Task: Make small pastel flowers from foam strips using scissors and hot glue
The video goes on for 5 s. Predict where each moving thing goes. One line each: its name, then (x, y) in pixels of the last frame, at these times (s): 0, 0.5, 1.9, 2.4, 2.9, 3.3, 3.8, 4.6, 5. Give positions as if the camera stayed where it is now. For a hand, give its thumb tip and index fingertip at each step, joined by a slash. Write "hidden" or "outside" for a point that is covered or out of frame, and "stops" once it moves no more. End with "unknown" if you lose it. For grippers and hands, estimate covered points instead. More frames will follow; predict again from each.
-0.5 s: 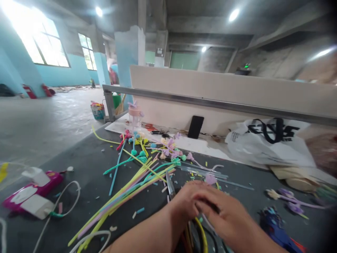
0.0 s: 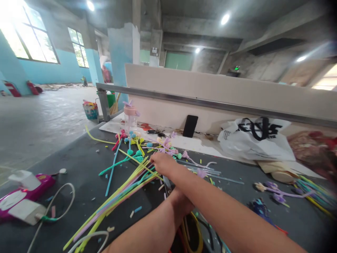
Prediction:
long lilac foam strip: (118, 195) (134, 181) (270, 252) (207, 200) (207, 205) (193, 197) (157, 226) outside (193, 231)
red and yellow handled scissors: (183, 223) (183, 223) (183, 223) (183, 223) (183, 223) (177, 209) (206, 217) (287, 240) (258, 244)
right hand: (157, 163)/(153, 164) (161, 157)/(158, 159) outside outside (204, 243)/(197, 235) (184, 242)/(177, 214) unknown

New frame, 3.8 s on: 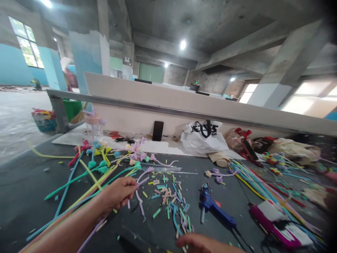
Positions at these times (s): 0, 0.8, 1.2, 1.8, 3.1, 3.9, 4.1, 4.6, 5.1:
long lilac foam strip: (100, 226) (168, 232) (134, 221) (132, 222) (130, 231) (126, 230) (124, 234) (127, 227) (128, 227)
red and yellow handled scissors: (155, 205) (198, 202) (187, 212) (171, 226) (169, 228) (168, 218) (167, 215) (168, 220) (168, 216)
left hand: (141, 186)/(137, 190) (167, 240)/(161, 244) (152, 195)/(149, 200) (148, 193)/(147, 198) (152, 200)/(150, 206) (149, 199)/(145, 206) (149, 201)/(145, 207) (146, 196)/(144, 200) (148, 196)/(145, 201)

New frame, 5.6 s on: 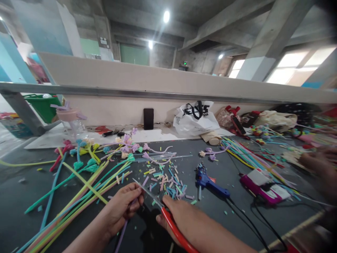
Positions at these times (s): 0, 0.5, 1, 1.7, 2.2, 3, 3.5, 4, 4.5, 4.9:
red and yellow handled scissors: (164, 209) (164, 209) (168, 207) (164, 212) (165, 212) (164, 212) (164, 212) (170, 209) (172, 206) (166, 212)
left hand: (144, 188)/(141, 194) (145, 188)/(143, 194) (143, 190)/(142, 192) (144, 192)/(143, 196) (147, 193)/(145, 196) (146, 195)/(145, 197) (147, 194)/(145, 199) (143, 192)/(143, 194) (145, 194)/(143, 199) (146, 194)/(145, 198)
right hand: (162, 219)/(164, 211) (160, 216)/(164, 214) (165, 218)/(167, 213) (162, 221)/(166, 214) (164, 221)/(167, 215) (162, 222)/(167, 214) (161, 221)/(167, 216) (167, 219)/(170, 214) (167, 215)/(172, 214) (163, 221)/(168, 216)

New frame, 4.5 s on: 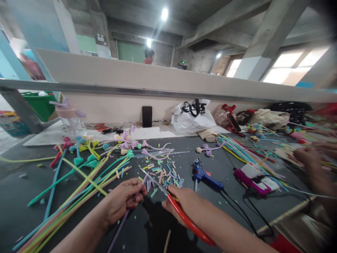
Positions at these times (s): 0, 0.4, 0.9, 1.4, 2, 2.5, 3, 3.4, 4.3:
red and yellow handled scissors: (170, 196) (164, 202) (163, 203) (163, 202) (165, 204) (169, 196) (164, 202) stops
right hand: (165, 204)/(170, 204) (161, 210)/(166, 206) (161, 211)/(166, 205) (159, 208)/(164, 208) (162, 212)/(167, 207) (165, 203)/(169, 203) (162, 208)/(166, 204) (162, 210)/(165, 206) (162, 208)/(163, 207)

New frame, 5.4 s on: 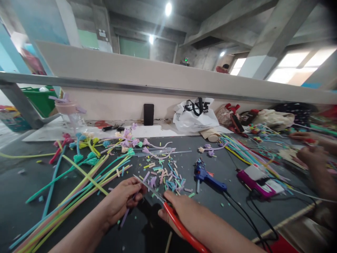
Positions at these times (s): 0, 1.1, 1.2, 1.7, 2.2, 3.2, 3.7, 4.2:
long lilac foam strip: (127, 212) (128, 208) (128, 209) (129, 210) (128, 210) (146, 181) stops

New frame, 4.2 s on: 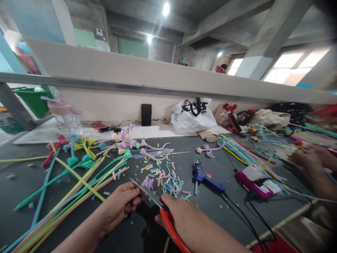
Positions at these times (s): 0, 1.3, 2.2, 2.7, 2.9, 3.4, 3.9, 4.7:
left hand: (144, 190)/(144, 194) (143, 192)/(141, 200) (141, 189)/(141, 195) (142, 190)/(142, 196) (142, 191)/(140, 198) (143, 188)/(141, 199) (142, 190)/(139, 197) (141, 188)/(139, 194)

